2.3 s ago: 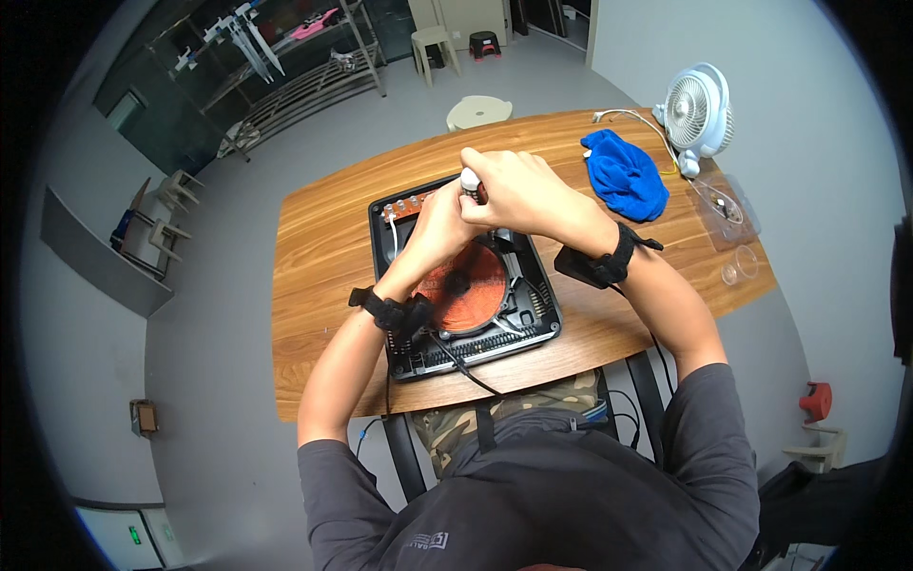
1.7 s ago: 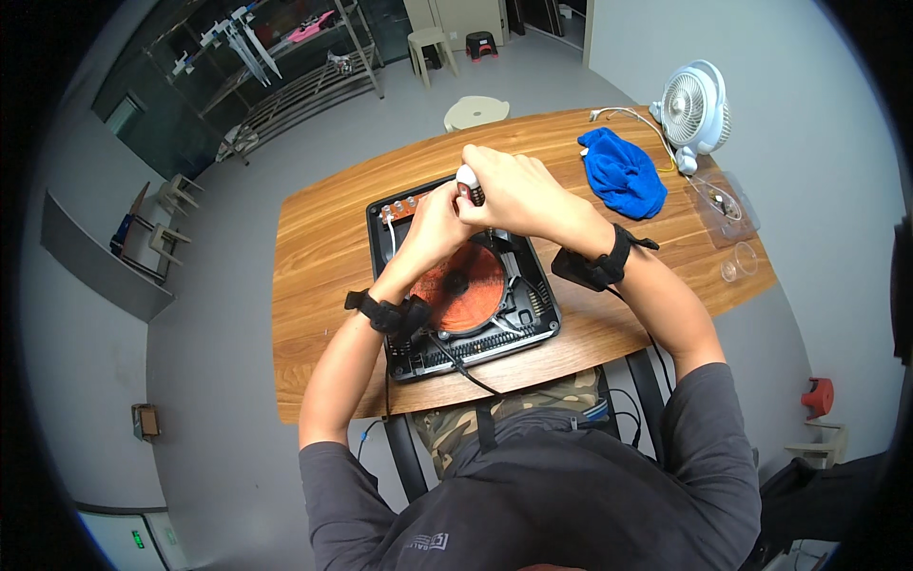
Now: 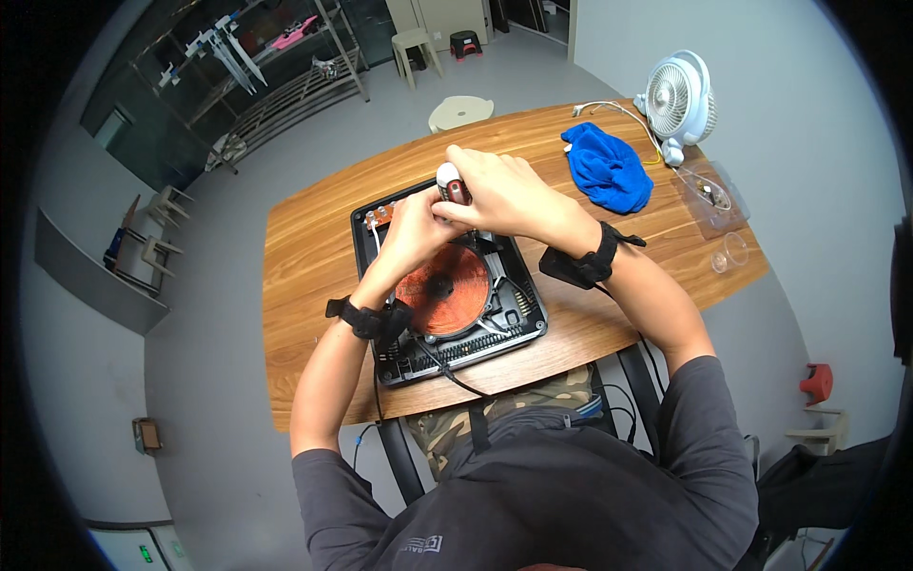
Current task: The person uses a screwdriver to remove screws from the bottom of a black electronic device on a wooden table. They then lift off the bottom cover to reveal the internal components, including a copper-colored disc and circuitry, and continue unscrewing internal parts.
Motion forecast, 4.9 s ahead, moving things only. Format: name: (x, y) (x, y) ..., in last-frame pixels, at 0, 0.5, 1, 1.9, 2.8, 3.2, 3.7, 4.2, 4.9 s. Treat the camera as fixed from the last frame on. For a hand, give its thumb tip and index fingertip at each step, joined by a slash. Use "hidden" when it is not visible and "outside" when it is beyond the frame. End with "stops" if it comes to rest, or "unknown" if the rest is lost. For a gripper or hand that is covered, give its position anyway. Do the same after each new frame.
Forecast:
red and black screwdriver with white cap: (452, 191) (452, 197) (449, 193) (452, 196) (448, 196) (449, 193) (450, 193) (455, 188) (471, 186)
left hand: (471, 223)/(455, 207) (475, 227)/(455, 215) (473, 226)/(450, 219) (473, 230)/(455, 217) (472, 223)/(454, 211) (468, 224)/(452, 213) (469, 224)/(452, 215) (473, 226)/(460, 211) (468, 248)/(465, 243)

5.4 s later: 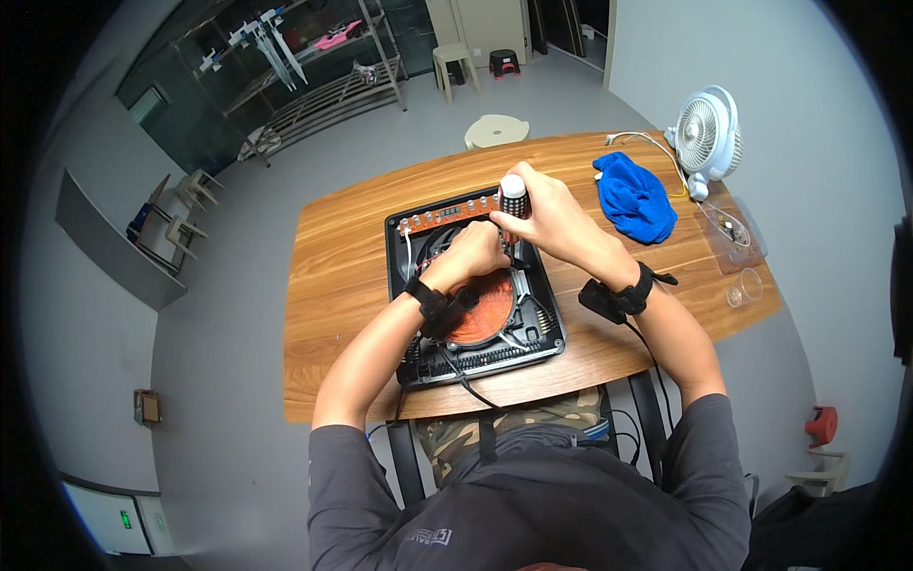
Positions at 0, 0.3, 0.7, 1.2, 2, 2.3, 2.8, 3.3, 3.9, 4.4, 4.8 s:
red and black screwdriver with white cap: (512, 210) (513, 211) (514, 210) (496, 210) (438, 237) (438, 238) (443, 237) (453, 234) (444, 242) (451, 238) (457, 238)
small metal screw: hidden hidden hidden (441, 259) (368, 316) (368, 309) (364, 304) (361, 316) (361, 316) (361, 316) hidden
left hand: (502, 260)/(492, 251) (500, 261)/(488, 257) (496, 256)/(489, 252) (436, 260)/(426, 265) (367, 314)/(362, 315) (369, 303)/(362, 315) (360, 294)/(357, 305) (341, 332)/(340, 332) (356, 348)/(351, 349) (360, 345)/(352, 348) (368, 340)/(356, 334)
right hand: (496, 214)/(513, 188) (495, 218)/(516, 190) (497, 219)/(515, 191) (477, 217)/(498, 189) (419, 247)/(435, 216) (419, 247)/(435, 218) (424, 244)/(441, 215) (435, 241)/(448, 212) (424, 251)/(441, 218) (432, 248)/(447, 216) (438, 247)/(454, 216)

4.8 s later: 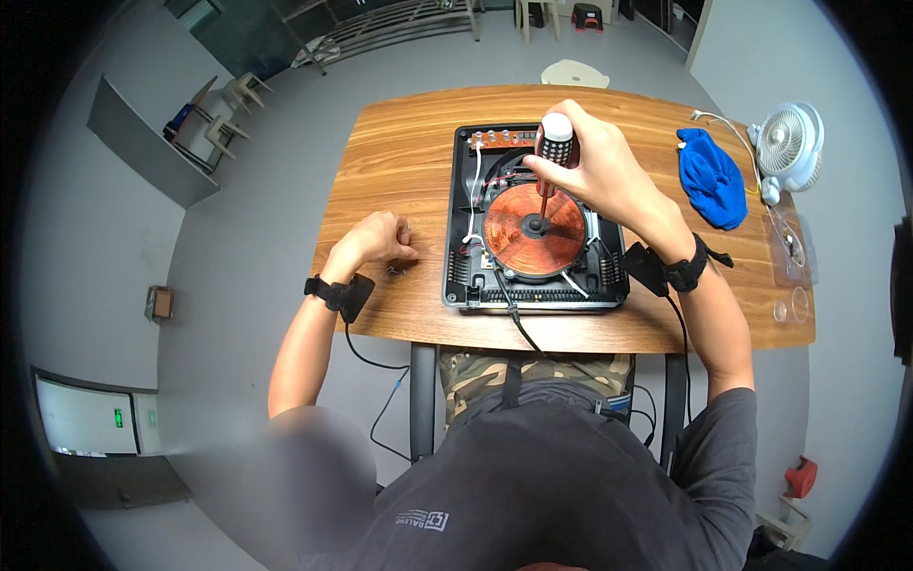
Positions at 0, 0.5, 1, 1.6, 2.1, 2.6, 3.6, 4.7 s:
red and black screwdriver with white cap: (551, 157) (533, 183) (503, 220) (491, 238) (487, 236) (490, 234) (487, 234) (489, 221)
left hand: (411, 253)/(398, 244) (464, 219)/(460, 213) (503, 261)/(494, 239) (499, 268)/(495, 246) (494, 251)/(484, 233) (487, 261)/(482, 237) (499, 263)/(495, 236) (505, 260)/(498, 238)
right hand: (527, 160)/(551, 133) (514, 191)/(518, 143) (490, 236)/(487, 192) (478, 263)/(476, 220) (468, 261)/(481, 224) (476, 257)/(478, 218) (477, 255)/(475, 214) (483, 247)/(489, 191)

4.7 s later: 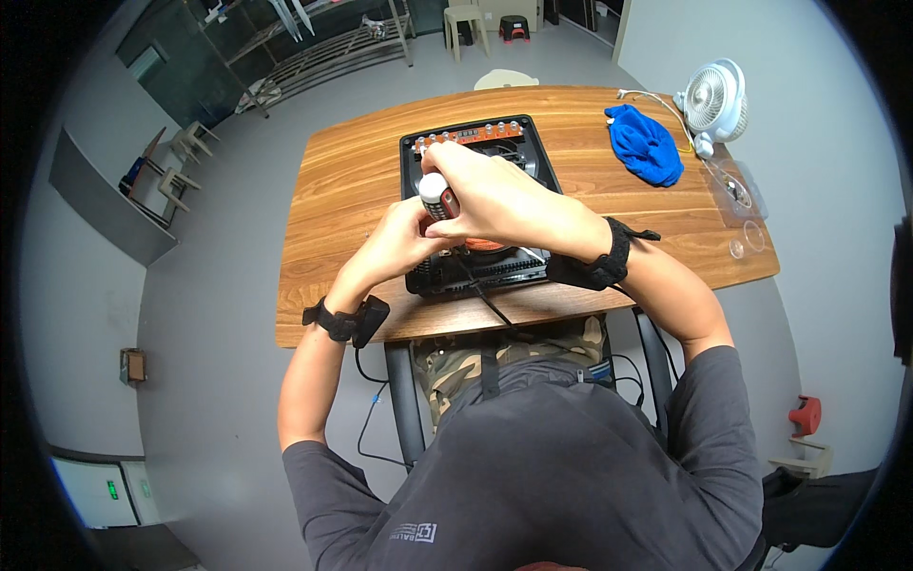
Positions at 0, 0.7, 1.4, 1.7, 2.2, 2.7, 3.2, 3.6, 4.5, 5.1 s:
red and black screwdriver with white cap: (439, 203) (436, 200) (441, 206) (440, 202) (444, 188) (444, 162) (473, 152) (524, 138) (588, 202) (581, 201)
round copper induction coil: (482, 224) (482, 224) (482, 224) (482, 224) (482, 224) (482, 224) (482, 224) (482, 224) (482, 224) (481, 204)
small metal screw: hidden hidden hidden hidden (441, 239) (377, 215) (365, 239) (367, 242) (365, 238) (364, 235)
left hand: (460, 239)/(450, 222) (455, 240)/(444, 222) (460, 247)/(457, 235) (457, 256)/(456, 236) (458, 245)/(460, 229) (375, 215)/(375, 210) (362, 235)/(360, 237) (364, 238)/(361, 237) (443, 210)/(433, 205) (446, 216)/(436, 199)
right hand: (437, 225)/(435, 172) (436, 219)/(424, 175) (443, 226)/(424, 183) (442, 222)/(424, 178) (444, 210)/(428, 162) (435, 176)/(434, 129) (465, 159)/(462, 122) (504, 121)/(517, 108) (574, 171)/(591, 166) (566, 166)/(589, 149)

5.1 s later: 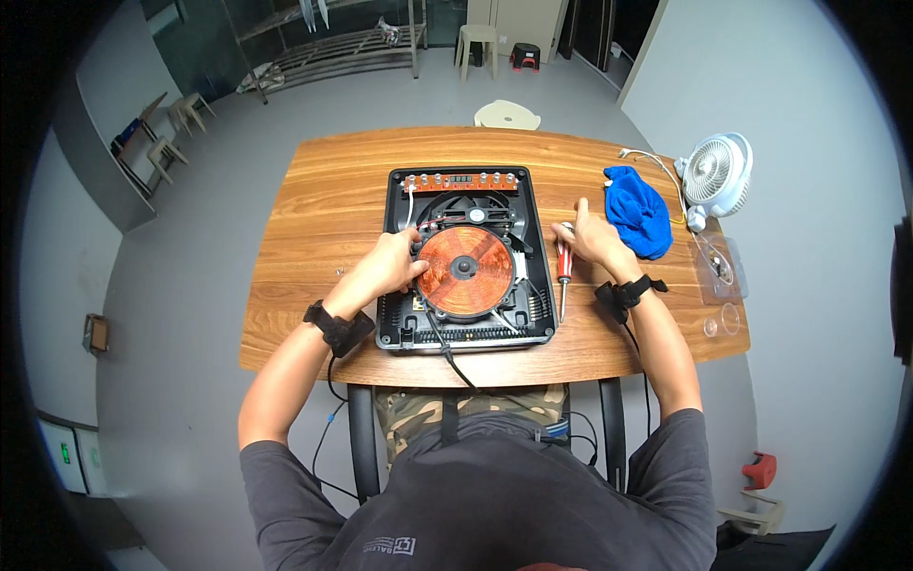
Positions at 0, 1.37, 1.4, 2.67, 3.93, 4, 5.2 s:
red and black screwdriver with white cap: (564, 263) (562, 273) (562, 273) (560, 261) (463, 174) (449, 180) (414, 229)
round copper induction coil: (464, 267) (472, 230) stops
left hand: (425, 263)/(417, 242) (428, 228)/(420, 200) (428, 225)/(421, 197) (417, 227)/(410, 217) (444, 240)/(448, 213) (440, 239)/(443, 209) (426, 258)/(416, 250)
right hand: (555, 226)/(581, 209) (506, 215)/(527, 236) (507, 212)/(528, 233) (562, 227)/(584, 228) (453, 154)/(475, 137) (431, 164)/(454, 142) (405, 229)/(407, 195)

